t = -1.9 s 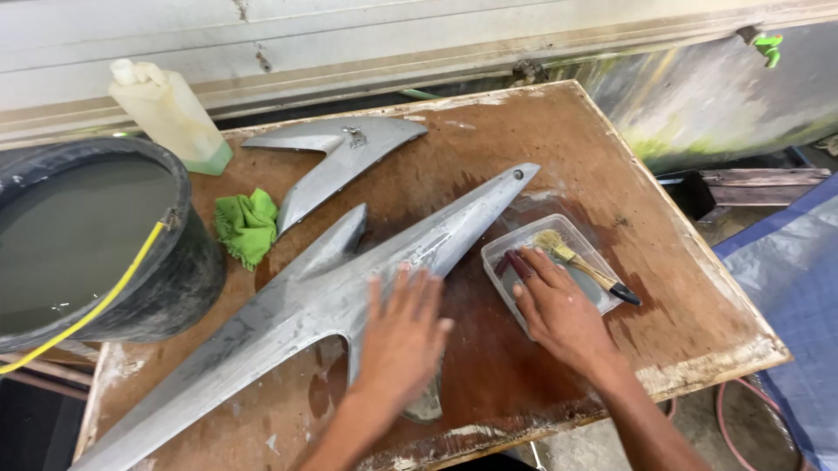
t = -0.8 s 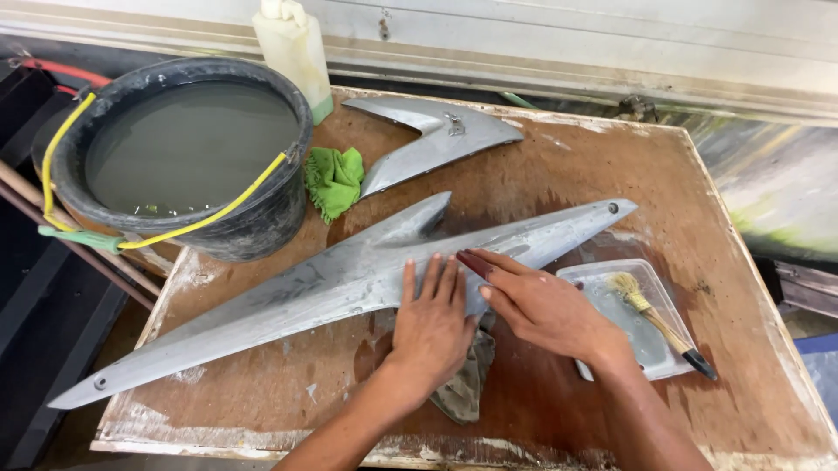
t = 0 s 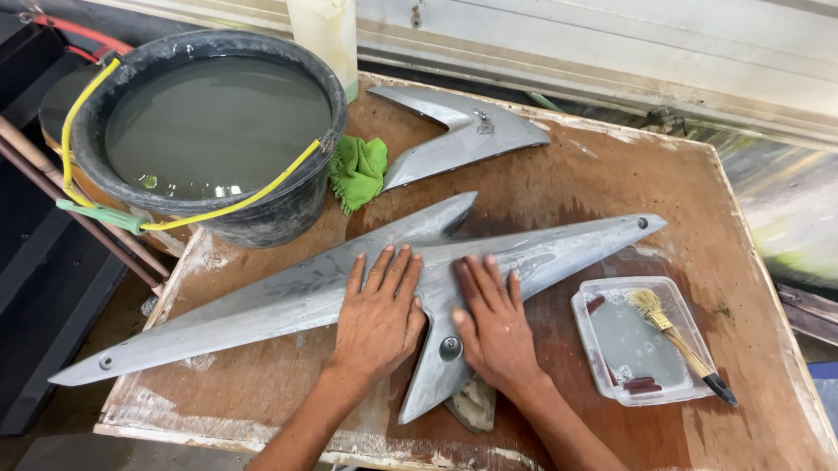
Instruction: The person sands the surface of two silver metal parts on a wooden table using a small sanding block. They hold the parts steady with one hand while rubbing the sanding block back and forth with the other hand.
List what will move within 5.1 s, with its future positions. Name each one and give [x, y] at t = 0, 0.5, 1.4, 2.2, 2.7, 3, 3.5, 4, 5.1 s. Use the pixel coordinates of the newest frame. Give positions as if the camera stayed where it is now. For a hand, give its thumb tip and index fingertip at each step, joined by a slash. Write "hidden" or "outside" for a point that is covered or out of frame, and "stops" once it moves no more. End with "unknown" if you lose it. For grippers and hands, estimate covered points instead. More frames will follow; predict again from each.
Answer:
small maroon sanding block: [465, 277] [448, 284] [497, 263] [463, 253] [452, 255] [459, 251] [442, 254] stops
left hand: [417, 301]/[414, 256] [414, 294]/[413, 259] [449, 277]/[444, 246] [412, 267]/[427, 233] [413, 268]/[426, 228] [413, 268]/[427, 229] [399, 264]/[407, 221] [400, 264]/[408, 220] [397, 265]/[403, 215]
right hand: [456, 310]/[463, 264] [446, 326]/[440, 272] [488, 291]/[495, 260] [456, 277]/[460, 251] [445, 281]/[449, 247] [449, 276]/[454, 249] [432, 282]/[437, 245] stops

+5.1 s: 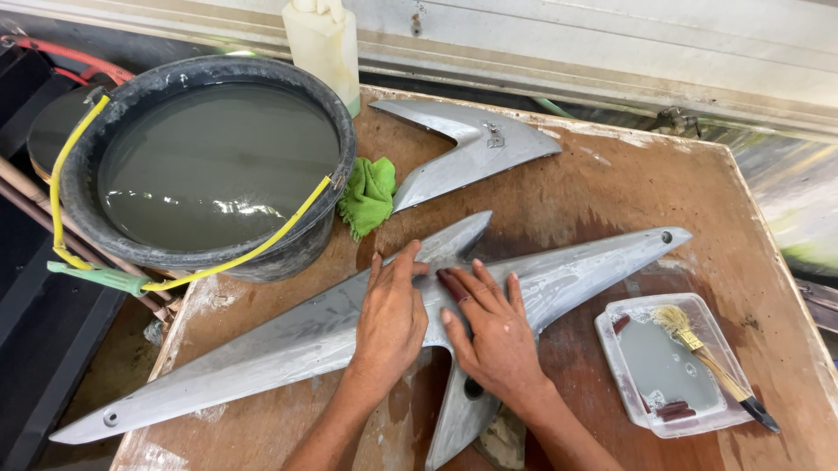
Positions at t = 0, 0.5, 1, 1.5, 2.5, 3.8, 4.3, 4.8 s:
small maroon sanding block: [452, 285] [452, 286] [439, 290] [459, 285] [443, 290] [480, 281] [459, 293] [465, 283]
left hand: [410, 300]/[415, 247] [409, 299]/[415, 249] [412, 303]/[420, 251] [413, 302]/[421, 251] [413, 302]/[422, 253] [443, 300]/[444, 280] [413, 301]/[427, 264] [409, 302]/[425, 259]
right hand: [447, 317]/[447, 277] [448, 313]/[447, 276] [435, 326]/[437, 285] [453, 312]/[453, 276] [443, 321]/[441, 286] [476, 303]/[471, 280] [455, 320]/[454, 286] [463, 310]/[461, 278]

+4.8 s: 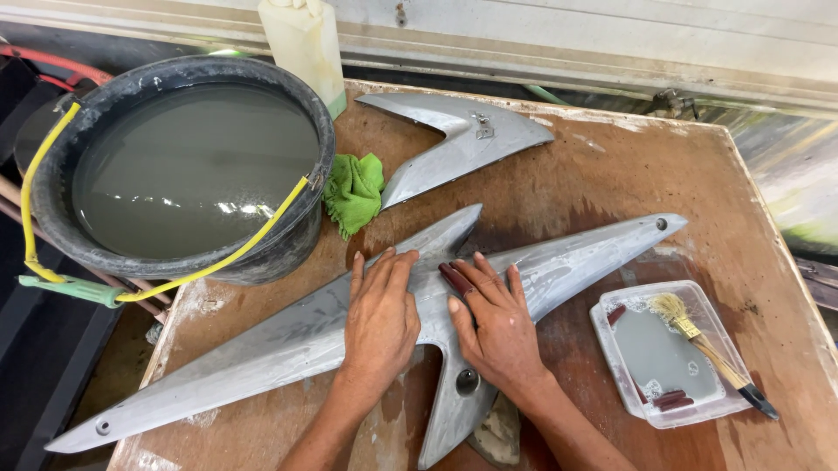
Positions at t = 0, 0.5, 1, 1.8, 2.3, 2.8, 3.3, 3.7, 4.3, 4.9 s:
small maroon sanding block: [454, 277] [436, 287] [439, 280] [447, 273] [467, 266] [462, 276] [468, 276] [471, 276] [442, 285] [475, 270]
left hand: [397, 299]/[412, 255] [396, 298]/[411, 254] [397, 299]/[410, 253] [395, 299]/[408, 254] [399, 295]/[415, 253] [418, 301]/[425, 271] [436, 301]/[432, 275] [416, 300]/[421, 274] [412, 300]/[417, 265] [425, 305]/[430, 268]
right hand: [452, 304]/[450, 272] [431, 318]/[431, 279] [433, 311]/[434, 270] [445, 297]/[443, 275] [460, 291]/[461, 284] [456, 303]/[455, 270] [467, 296]/[462, 271] [471, 298]/[467, 270] [438, 318]/[441, 282] [473, 291]/[467, 266]

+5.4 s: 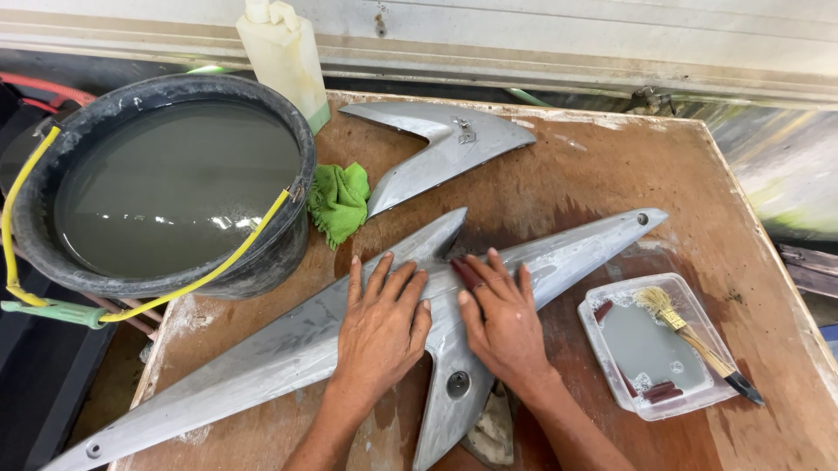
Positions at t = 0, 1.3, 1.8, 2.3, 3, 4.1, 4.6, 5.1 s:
small maroon sanding block: [465, 273] [471, 273] [481, 266] [469, 272] [448, 278] [414, 288] [401, 288] [407, 286]
left hand: [424, 304]/[420, 274] [435, 308]/[423, 274] [429, 306]/[418, 272] [423, 305]/[415, 273] [395, 281]/[404, 264] [368, 275]/[396, 264] stops
right hand: [464, 297]/[462, 270] [467, 298]/[467, 266] [473, 289]/[478, 266] [460, 298]/[464, 272] [439, 307]/[443, 271] [402, 315]/[412, 276] [398, 321]/[400, 280] [401, 316]/[406, 281]

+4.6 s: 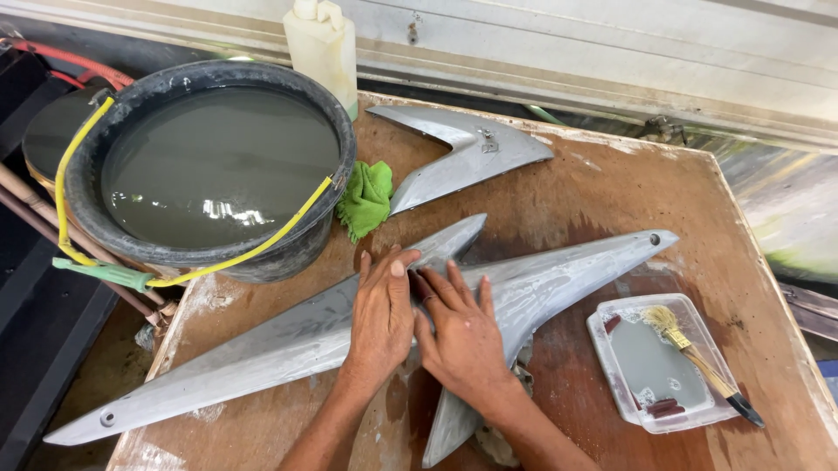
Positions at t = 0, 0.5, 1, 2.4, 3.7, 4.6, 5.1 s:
small maroon sanding block: [422, 285] [428, 283] [421, 286] [438, 285] [488, 283] [480, 293] [501, 279]
left hand: [396, 268]/[420, 261] [397, 268]/[419, 260] [396, 269]/[419, 261] [409, 271]/[425, 263] [463, 311]/[453, 284] [462, 317]/[462, 291] [462, 313]/[456, 285]
right hand: [417, 316]/[421, 278] [421, 311]/[427, 279] [415, 316]/[419, 284] [430, 312]/[436, 280] [479, 309]/[482, 273] [473, 322]/[477, 292] [493, 304]/[497, 280]

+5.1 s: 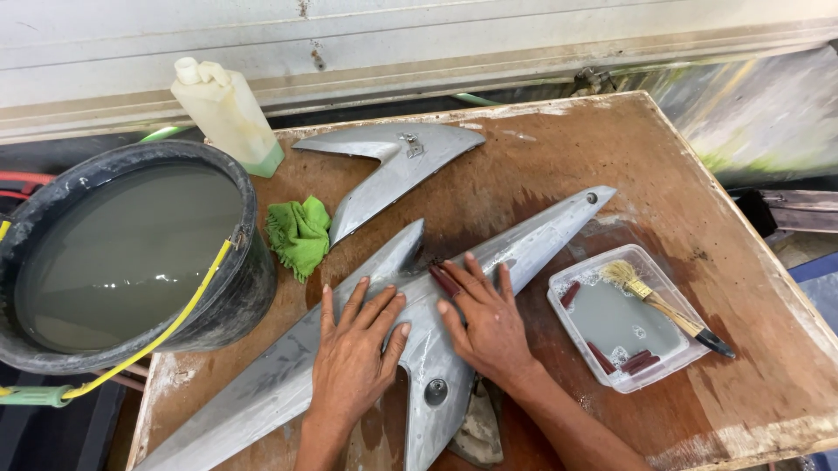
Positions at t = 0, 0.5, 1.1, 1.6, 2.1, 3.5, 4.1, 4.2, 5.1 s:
small maroon sanding block: [445, 279] [459, 270] [462, 268] [443, 281] [445, 282] [392, 338] [443, 288] [432, 296] [413, 301]
left hand: [409, 326]/[400, 298] [402, 319]/[389, 297] [415, 328]/[403, 300] [414, 328]/[398, 299] [376, 328]/[387, 299] [360, 324]/[375, 294] [386, 327]/[384, 296] [387, 327]/[385, 298] [378, 328]/[382, 300]
right hand: [442, 306]/[443, 280] [452, 296]/[459, 267] [456, 293]/[459, 262] [437, 311]/[440, 285] [442, 311]/[443, 279] [392, 381]/[384, 328] [434, 325]/[440, 279] [428, 334]/[431, 280] [411, 334]/[410, 300]

